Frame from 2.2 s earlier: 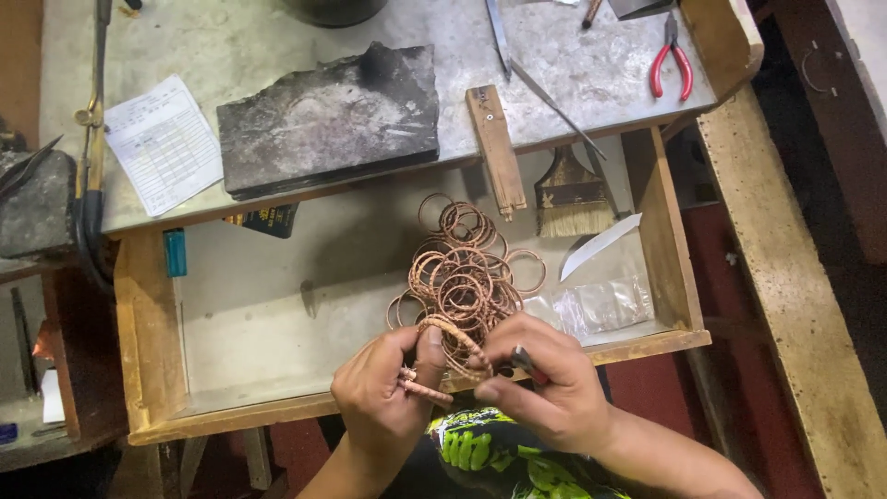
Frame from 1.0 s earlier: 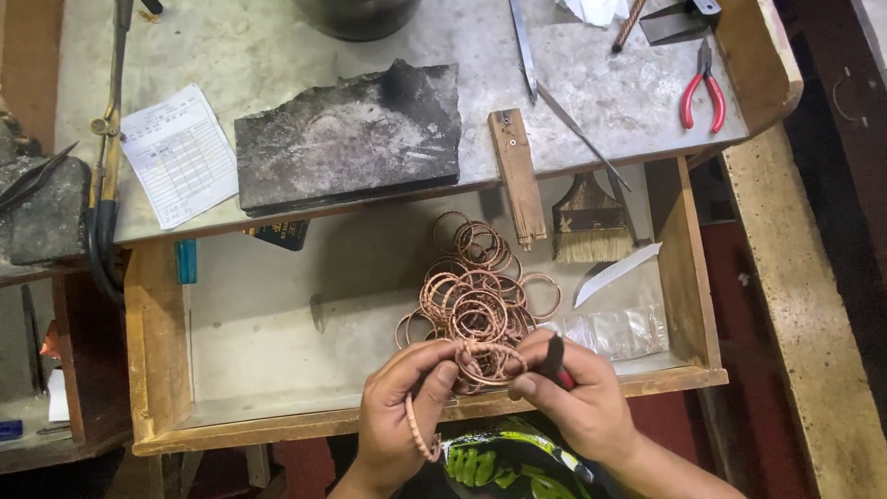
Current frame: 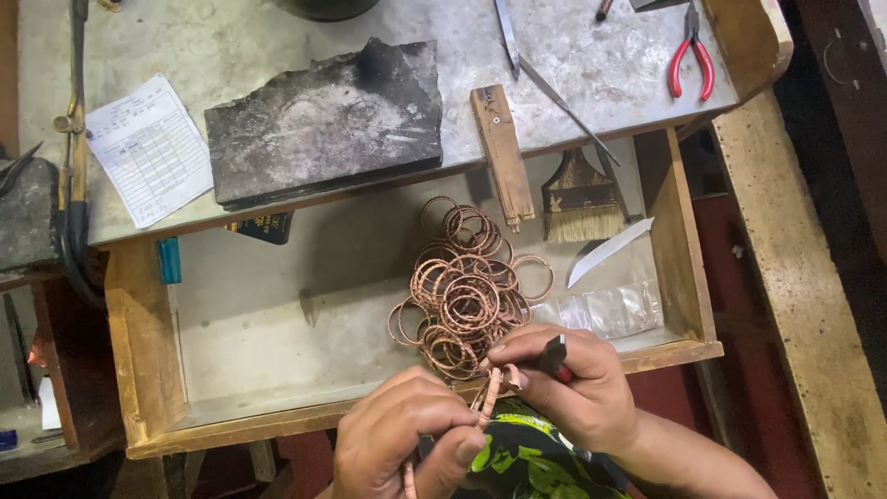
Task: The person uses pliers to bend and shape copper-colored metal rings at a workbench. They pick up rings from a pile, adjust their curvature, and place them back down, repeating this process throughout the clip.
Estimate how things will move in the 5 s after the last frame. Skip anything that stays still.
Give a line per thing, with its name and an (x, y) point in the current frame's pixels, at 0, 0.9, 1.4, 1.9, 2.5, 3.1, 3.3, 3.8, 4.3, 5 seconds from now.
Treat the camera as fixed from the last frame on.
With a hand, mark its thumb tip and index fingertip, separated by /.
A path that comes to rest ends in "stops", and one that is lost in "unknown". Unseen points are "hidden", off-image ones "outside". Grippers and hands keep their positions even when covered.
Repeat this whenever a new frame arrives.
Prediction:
red-handled dark pliers: (554, 359) (548, 356) (536, 370) (545, 367) (555, 415) (545, 401) (538, 412) (533, 400) (542, 399) (554, 368)
twisted copper ring: (491, 392) (482, 394) (470, 404) (476, 396) (451, 402) (460, 390) (452, 396) (459, 380) (462, 395) (504, 402)
twisted copper ring: (409, 480) (402, 481) (391, 489) (388, 491) (396, 451) (385, 460) (384, 450) (402, 445) (410, 452) (410, 495)
left hand: (478, 435)/(477, 421) (479, 453)/(462, 414) (475, 476)/(462, 439) (463, 462)/(466, 433) (433, 386)/(438, 357) (426, 382)/(442, 350) (428, 382)/(446, 360) (454, 381)/(473, 368) (457, 392)/(475, 374) (468, 455)/(474, 425)
right hand: (510, 376)/(494, 362) (502, 378)/(489, 366) (494, 400)/(479, 392) (505, 398)/(495, 383) (503, 443)/(495, 394) (505, 418)/(495, 401) (493, 441)/(484, 400) (500, 417)/(485, 391) (505, 420)/(492, 394) (516, 385)/(496, 370)

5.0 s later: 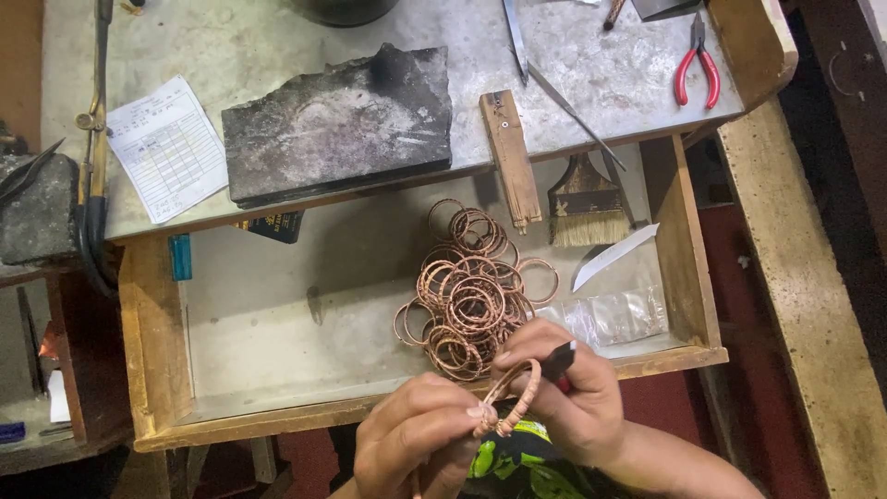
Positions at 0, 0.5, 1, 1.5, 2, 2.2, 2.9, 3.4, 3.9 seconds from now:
red-handled dark pliers: (559, 365) (551, 368) (552, 341) (556, 344) (539, 356) (563, 353) (638, 400) (633, 386) (640, 398)
twisted copper ring: (509, 396) (504, 404) (509, 401) (502, 405) (493, 400) stops
left hand: (474, 446)/(479, 417) (482, 469)/(477, 437) (493, 454)/(490, 423) (506, 469)/(487, 439) (496, 445)/(474, 444) (468, 441)/(467, 428) (444, 418)/(450, 403) (448, 412)/(451, 400) (446, 412)/(453, 393)
right hand: (520, 381)/(501, 367) (511, 379)/(491, 372) (524, 372)/(498, 363) (518, 374)/(502, 363) (504, 386)/(486, 377) (521, 383)/(509, 374) (550, 412)/(543, 395) stops

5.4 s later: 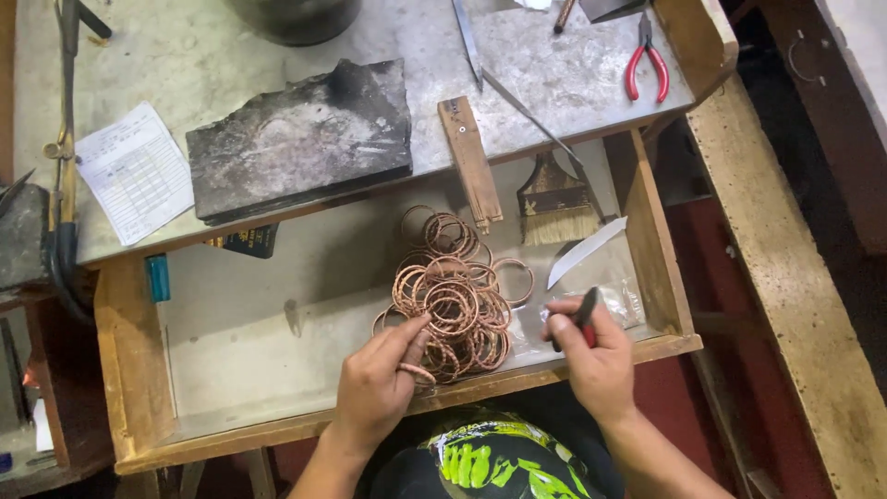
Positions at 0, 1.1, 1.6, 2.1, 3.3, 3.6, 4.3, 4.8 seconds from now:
red-handled dark pliers: (583, 317) (544, 376) (543, 397) (564, 364) (513, 395) (469, 396) (447, 356) (436, 356)
twisted copper ring: (416, 374) (468, 395) (477, 435) (498, 425) (462, 410) (432, 393) (384, 405) (380, 408)
left hand: (425, 345)/(427, 318) (439, 411)/(441, 389) (449, 425)/(445, 400) (459, 444)/(457, 414) (454, 477)/(442, 458) (419, 441)/(432, 431) (346, 432)/(367, 437) (368, 461)/(369, 430)
right hand: (556, 324)/(548, 311) (498, 392)/(488, 369) (482, 415)/(471, 397) (513, 388)/(491, 370) (478, 416)/(463, 417) (451, 409)/(449, 421) (407, 377)/(397, 364) (397, 378)/(385, 362)

